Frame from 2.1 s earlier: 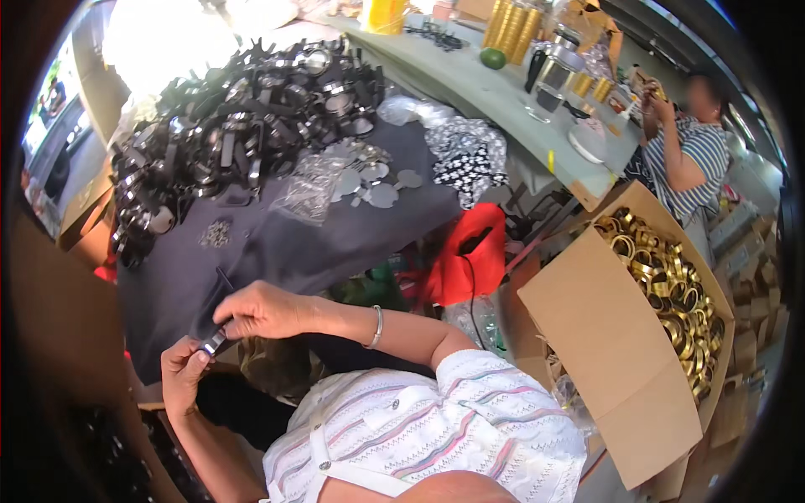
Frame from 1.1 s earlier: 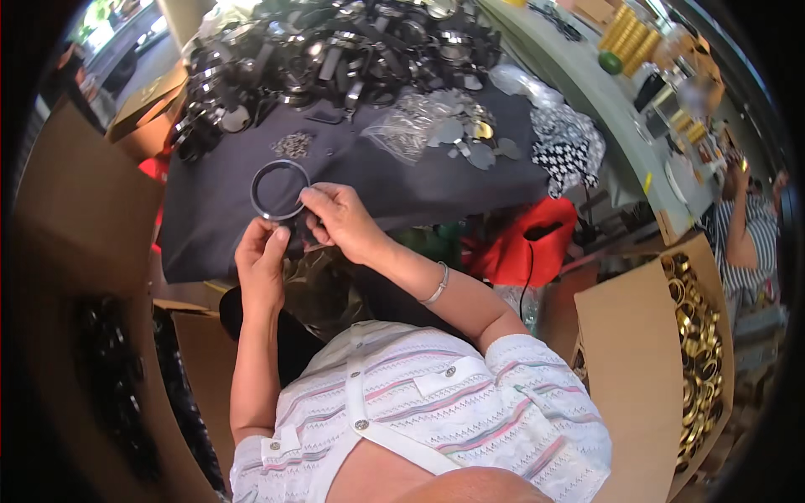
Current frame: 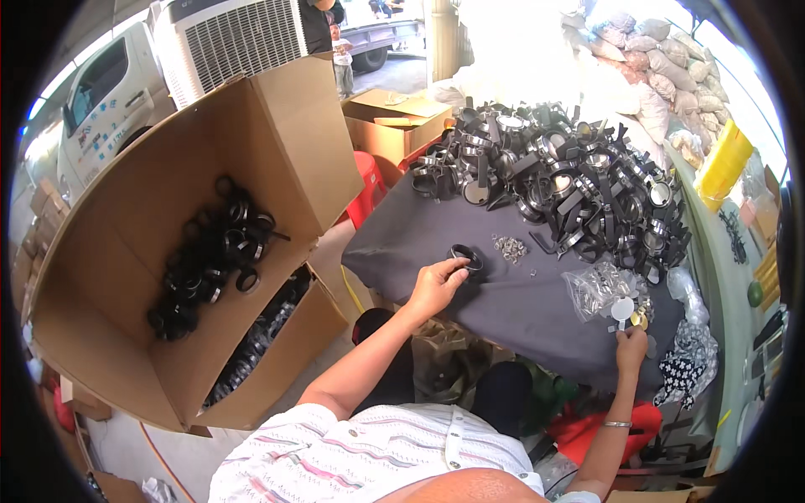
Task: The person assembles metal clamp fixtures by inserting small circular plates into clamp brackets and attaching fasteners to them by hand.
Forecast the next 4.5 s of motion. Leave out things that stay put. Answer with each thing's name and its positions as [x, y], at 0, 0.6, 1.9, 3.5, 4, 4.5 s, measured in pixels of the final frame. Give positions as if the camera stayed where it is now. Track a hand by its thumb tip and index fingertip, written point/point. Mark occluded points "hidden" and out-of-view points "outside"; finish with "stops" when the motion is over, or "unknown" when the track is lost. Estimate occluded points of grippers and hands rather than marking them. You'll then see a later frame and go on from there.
round metal plate with tab: [623, 309] [544, 314] [496, 267] [472, 255] [471, 253] [465, 253]
right hand: [620, 332]/[627, 330] [546, 335]/[547, 333] [505, 284]/[508, 284] [477, 273]/[477, 269] stops

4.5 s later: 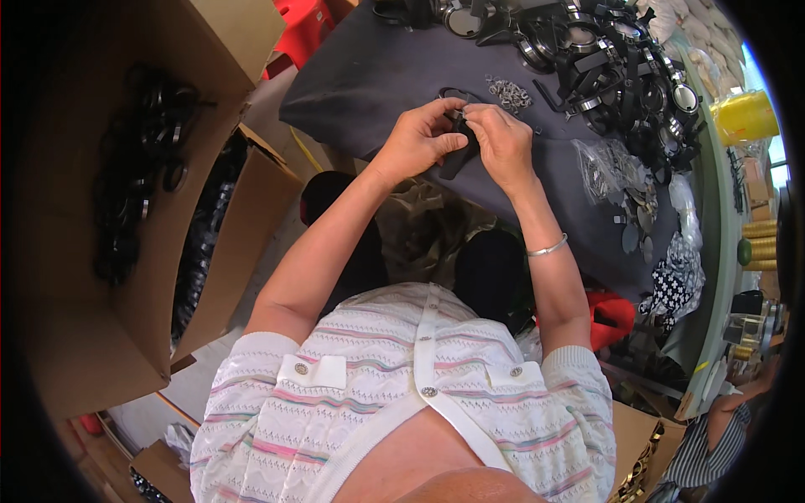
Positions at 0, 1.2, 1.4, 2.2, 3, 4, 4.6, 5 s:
small metal spring fastener: hidden hidden hidden [472, 127] [444, 114] [449, 113] hidden hidden
left hand: [464, 140]/[464, 107] [452, 124]/[455, 115] [453, 120]/[459, 109] [450, 115]/[457, 108] [439, 116]/[446, 106] [443, 118]/[450, 109] [449, 118]/[454, 116] [453, 124]/[458, 114]
right hand: [472, 120]/[474, 119] [528, 135]/[533, 134] [532, 134]/[535, 135] [479, 123]/[482, 125] [451, 119]/[454, 116] [586, 176]/[586, 176] stops

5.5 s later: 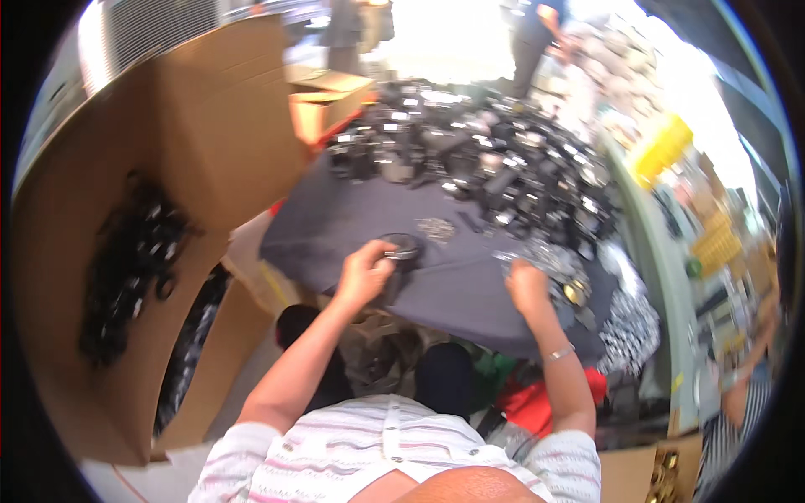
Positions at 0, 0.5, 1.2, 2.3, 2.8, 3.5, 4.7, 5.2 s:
small metal pin: hidden [490, 253] [400, 254] [406, 254] [409, 251] [408, 259] [397, 252] [396, 251]
right hand: [510, 277]/[515, 269] [481, 269]/[484, 265] [410, 259]/[408, 253] [420, 256]/[412, 243] [410, 252]/[414, 252] [411, 262]/[414, 263] [406, 254]/[408, 254] [403, 250]/[404, 251]

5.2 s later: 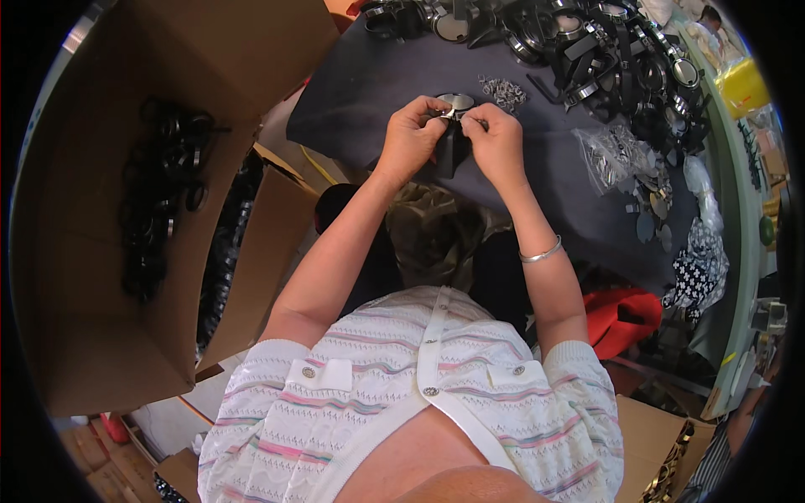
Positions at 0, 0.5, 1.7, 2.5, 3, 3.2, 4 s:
black and silver ring clamp with handle: [454, 113] [453, 116] [443, 112] [440, 124] outside outside hidden
round metal plate with tab: [457, 102] [455, 103] hidden [451, 127] [584, 2] outside hidden
small thin dark tool: hidden [479, 117] [460, 113] [425, 109] [534, 146] [519, 147] [561, 143]
left hand: [444, 120]/[450, 112] [448, 120]/[453, 111] [433, 112]/[432, 114] [430, 129]/[417, 119] [557, 1]/[547, 0] outside [210, 198]/[205, 188]
right hand: [466, 118]/[467, 120] [465, 122]/[477, 118] [456, 122]/[457, 109] [431, 120]/[431, 106] [532, 149]/[544, 149] [523, 154]/[533, 152] [551, 138]/[554, 133]

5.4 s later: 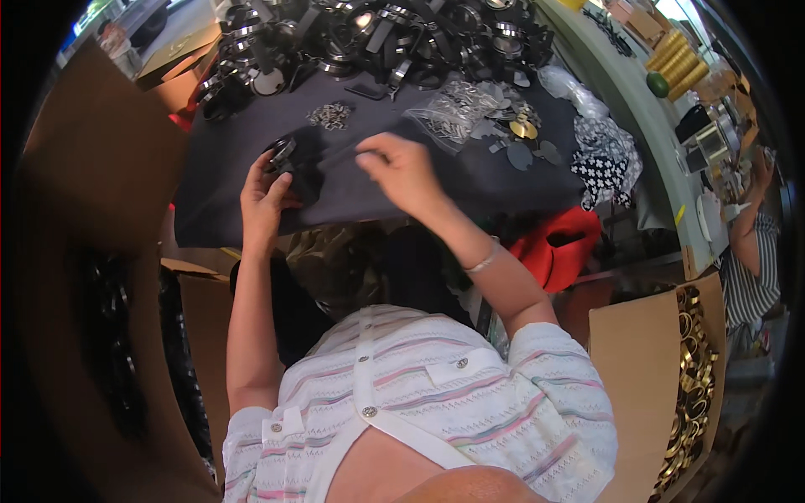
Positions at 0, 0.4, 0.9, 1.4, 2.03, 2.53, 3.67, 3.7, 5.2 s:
black and silver ring clamp with handle: [282, 157] [285, 154] [285, 155] [278, 163] [274, 170] [270, 174] [271, 164] stops
round metal plate with tab: [548, 152] [546, 151] [542, 149] [409, 103] [279, 155] hidden [279, 148] [279, 147] [274, 154]
right hand: [362, 159]/[362, 151] [548, 127]/[547, 122] [534, 156]/[538, 153] [430, 103]/[428, 95] [297, 149]/[292, 148] [280, 171]/[274, 163] [300, 157]/[290, 152] stops

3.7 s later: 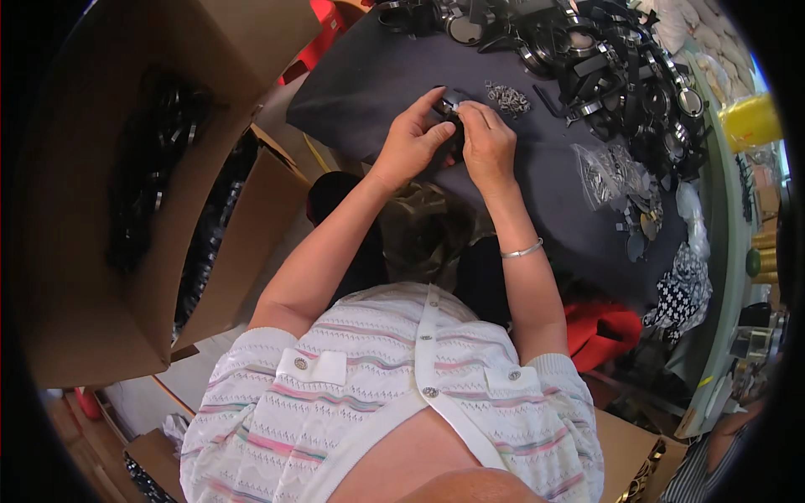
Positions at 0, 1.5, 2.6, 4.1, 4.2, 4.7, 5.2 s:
round metal plate with tab: [458, 98] [453, 100] hidden [442, 104] [443, 103] [456, 100] [456, 106]
left hand: [451, 124]/[444, 91] [444, 120]/[448, 114] [465, 107]/[468, 99] [448, 115]/[453, 106] [449, 116]/[454, 109] [441, 113]/[445, 105] [440, 120]/[445, 112]
right hand: [466, 119]/[462, 109] [463, 121]/[461, 113] [531, 104]/[537, 100] [460, 117]/[462, 114] [460, 116]/[462, 114] [456, 118]/[462, 118] [597, 159]/[597, 157]

